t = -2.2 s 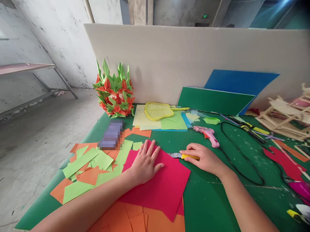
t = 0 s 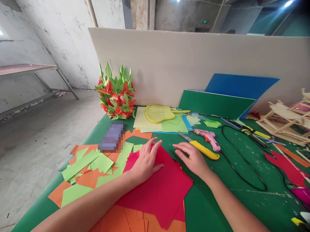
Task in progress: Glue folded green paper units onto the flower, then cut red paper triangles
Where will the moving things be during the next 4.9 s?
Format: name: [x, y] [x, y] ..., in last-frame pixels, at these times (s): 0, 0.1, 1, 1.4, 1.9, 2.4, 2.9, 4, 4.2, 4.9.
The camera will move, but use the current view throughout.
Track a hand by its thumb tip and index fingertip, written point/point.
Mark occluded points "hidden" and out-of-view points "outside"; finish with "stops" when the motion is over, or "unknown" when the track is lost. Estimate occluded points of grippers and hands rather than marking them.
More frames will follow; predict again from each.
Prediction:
red paper sheet: [165, 174] [167, 174] [170, 155] [170, 149] [168, 156] [165, 163] [168, 166] [162, 146] [165, 151] [166, 147]
left hand: [163, 163]/[162, 142] [163, 163]/[164, 144] [157, 145]/[157, 144] [159, 148]/[158, 147] [159, 148]/[162, 146] [160, 149]/[163, 147] [160, 150]/[164, 154] [155, 148]/[155, 138] [160, 150]/[165, 148] [161, 150]/[158, 145]
right hand: [177, 150]/[173, 146] [169, 156]/[166, 151] [186, 142]/[186, 142] [187, 141]/[188, 140] [184, 144]/[183, 139] [171, 164]/[161, 156] [180, 148]/[173, 141] [178, 155]/[175, 153] [177, 153]/[178, 155] [184, 145]/[190, 144]

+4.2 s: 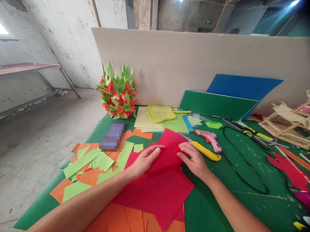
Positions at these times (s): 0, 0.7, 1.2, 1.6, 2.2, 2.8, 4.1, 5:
red paper sheet: [166, 151] [166, 147] [173, 150] [174, 149] [172, 153] [167, 157] stops
left hand: [160, 150]/[165, 148] [161, 150]/[159, 145] [166, 157]/[165, 152] [165, 156]/[163, 159] [159, 154]/[159, 153] [158, 158]/[163, 157] [156, 160]/[161, 162] [151, 170]/[152, 169]
right hand: [178, 153]/[179, 156] [184, 146]/[191, 144] [179, 149]/[179, 139] [181, 147]/[183, 138] [186, 144]/[187, 135] [168, 164]/[160, 156] [168, 166]/[160, 157] unknown

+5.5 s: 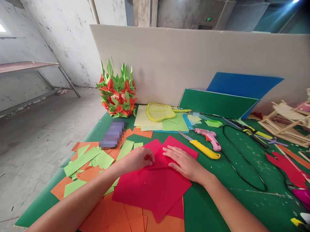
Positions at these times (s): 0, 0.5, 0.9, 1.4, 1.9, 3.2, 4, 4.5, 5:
left hand: [149, 161]/[153, 164] [150, 163]/[151, 163] [149, 163]/[150, 163] [148, 163]/[149, 162] [146, 164]/[149, 164] [144, 163]/[146, 166] [143, 163]/[147, 165] [143, 163]/[155, 167] [147, 163]/[157, 163]

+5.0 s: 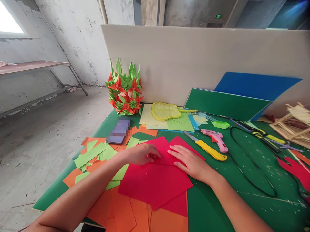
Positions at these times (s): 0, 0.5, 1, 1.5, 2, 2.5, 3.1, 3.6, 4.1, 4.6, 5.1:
left hand: [152, 160]/[161, 161] [159, 160]/[161, 161] [157, 160]/[161, 160] [156, 160]/[162, 160] [158, 161]/[161, 159] [158, 161]/[167, 158] [156, 163]/[171, 166] [157, 168]/[160, 172] [141, 167]/[149, 172] [149, 163]/[150, 166] [167, 163]/[165, 143]
right hand: [174, 163]/[167, 152] [174, 163]/[167, 152] [175, 163]/[167, 152] [177, 163]/[161, 160] [175, 164]/[161, 163] [195, 164]/[185, 168] [196, 163]/[193, 171] [189, 163]/[186, 171] [206, 163]/[201, 171] [184, 154]/[179, 141] [181, 158]/[181, 138]

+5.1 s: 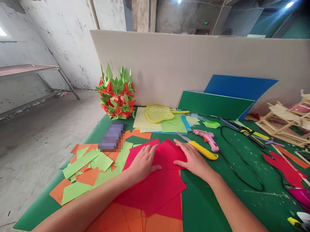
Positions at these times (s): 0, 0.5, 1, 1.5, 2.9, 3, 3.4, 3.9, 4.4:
red paper sheet: [162, 156] [165, 154] [165, 144] [169, 144] [171, 151] [171, 150] [157, 169] [152, 164] [155, 159]
left hand: [161, 166]/[159, 146] [156, 155]/[157, 157] [161, 149]/[160, 147] [167, 158]/[162, 148] [140, 140]/[147, 138] [140, 140]/[147, 139] [142, 138]/[147, 137] [146, 145]/[151, 145] [156, 157]/[159, 156]
right hand: [175, 161]/[174, 140] [177, 158]/[184, 132] [169, 157]/[167, 158] [172, 153]/[173, 159] [188, 151]/[188, 150] [188, 153]/[187, 153] [182, 170]/[180, 169] [174, 168]/[173, 170] [173, 164]/[178, 167]

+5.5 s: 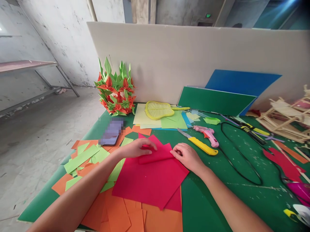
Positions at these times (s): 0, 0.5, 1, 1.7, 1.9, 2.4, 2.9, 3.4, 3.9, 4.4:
right hand: [171, 150]/[178, 157] [172, 151]/[178, 156] [171, 151]/[177, 156] [171, 152]/[177, 156] [171, 152]/[177, 156] [173, 154]/[174, 156] [171, 161]/[165, 161] [165, 166]/[158, 161] [151, 173]/[144, 162] [153, 171]/[148, 162]

